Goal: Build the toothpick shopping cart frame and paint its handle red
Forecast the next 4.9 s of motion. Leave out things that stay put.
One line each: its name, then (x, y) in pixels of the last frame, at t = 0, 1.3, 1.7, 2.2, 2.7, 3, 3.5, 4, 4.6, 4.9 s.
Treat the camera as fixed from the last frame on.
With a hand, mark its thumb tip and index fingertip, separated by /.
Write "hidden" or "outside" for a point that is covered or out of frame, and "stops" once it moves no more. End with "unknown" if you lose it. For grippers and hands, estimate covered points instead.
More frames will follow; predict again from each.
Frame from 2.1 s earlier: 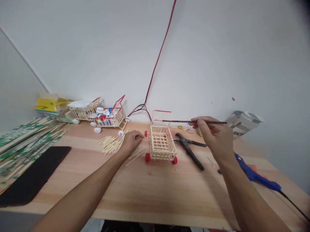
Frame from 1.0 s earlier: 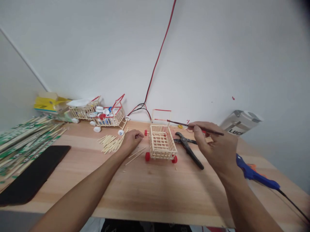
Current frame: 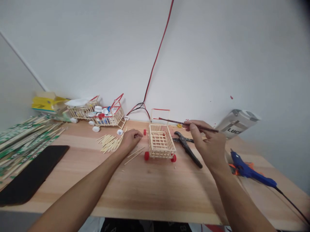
thin dark paintbrush: (188, 125) (229, 127) (230, 131) (232, 132) (241, 127) (196, 126) (182, 124) (193, 126) (191, 130) (196, 130)
right hand: (193, 126)/(187, 125) (228, 127)/(225, 131) (231, 131)/(227, 131) (234, 132)/(232, 135) (246, 129)/(238, 126) (203, 127)/(195, 127) (187, 125)/(181, 126) (198, 126)/(192, 126) (196, 132)/(190, 132) (199, 133)/(193, 132)

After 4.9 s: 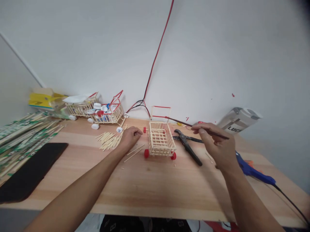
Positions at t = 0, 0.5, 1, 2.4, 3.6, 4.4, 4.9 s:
thin dark paintbrush: (197, 128) (199, 127) (184, 118) (182, 118) (193, 117) (183, 115) (179, 113)
right hand: (200, 130)/(194, 130) (202, 130)/(196, 130) (189, 118)/(183, 119) (185, 121)/(179, 120) (196, 120)/(189, 119) (186, 117)/(179, 117) (183, 115)/(176, 115)

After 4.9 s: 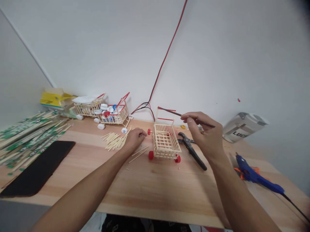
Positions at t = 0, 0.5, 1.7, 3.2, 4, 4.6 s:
thin dark paintbrush: (186, 117) (205, 122) (182, 128) (181, 128) (182, 126) (180, 124)
right hand: (190, 119)/(183, 118) (208, 124)/(201, 124) (185, 133)/(179, 131) (185, 135)/(178, 133) (182, 128)/(176, 128) (182, 125)/(176, 125)

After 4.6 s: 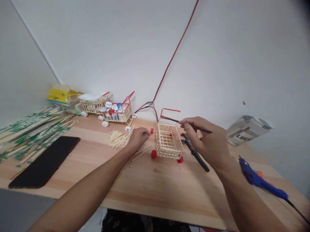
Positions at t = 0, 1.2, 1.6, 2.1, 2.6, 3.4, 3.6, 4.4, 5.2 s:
thin dark paintbrush: (186, 124) (197, 119) (195, 119) (197, 123) (196, 121) (194, 125) (205, 133) (211, 133) (217, 128)
right hand: (188, 126)/(182, 125) (198, 119)/(191, 119) (197, 120)/(190, 119) (202, 123)/(194, 122) (204, 120)/(195, 120) (203, 125)/(196, 125) (213, 131)/(205, 130) (212, 136)/(210, 129) (218, 130)/(212, 125)

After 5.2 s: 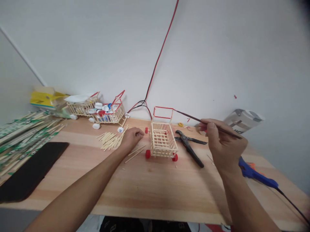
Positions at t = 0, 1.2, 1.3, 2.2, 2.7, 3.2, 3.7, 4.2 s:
thin dark paintbrush: (207, 124) (202, 133) (206, 129) (207, 127) (201, 124) (203, 127) (199, 132) (206, 135)
right hand: (208, 126)/(202, 121) (203, 134)/(199, 129) (208, 130)/(202, 126) (215, 127)/(206, 126) (203, 127)/(197, 124) (204, 131)/(198, 127) (202, 136)/(195, 133) (211, 136)/(203, 132)

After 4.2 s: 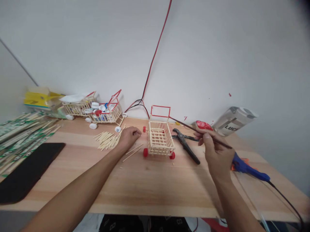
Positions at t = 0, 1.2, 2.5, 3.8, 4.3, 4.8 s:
thin dark paintbrush: (200, 132) (200, 130) (197, 129) (198, 131) (199, 128) (187, 131)
right hand: (205, 133)/(198, 129) (204, 129)/(197, 127) (200, 129)/(193, 127) (201, 131)/(194, 128) (201, 130)/(196, 125) (191, 132)/(185, 129)

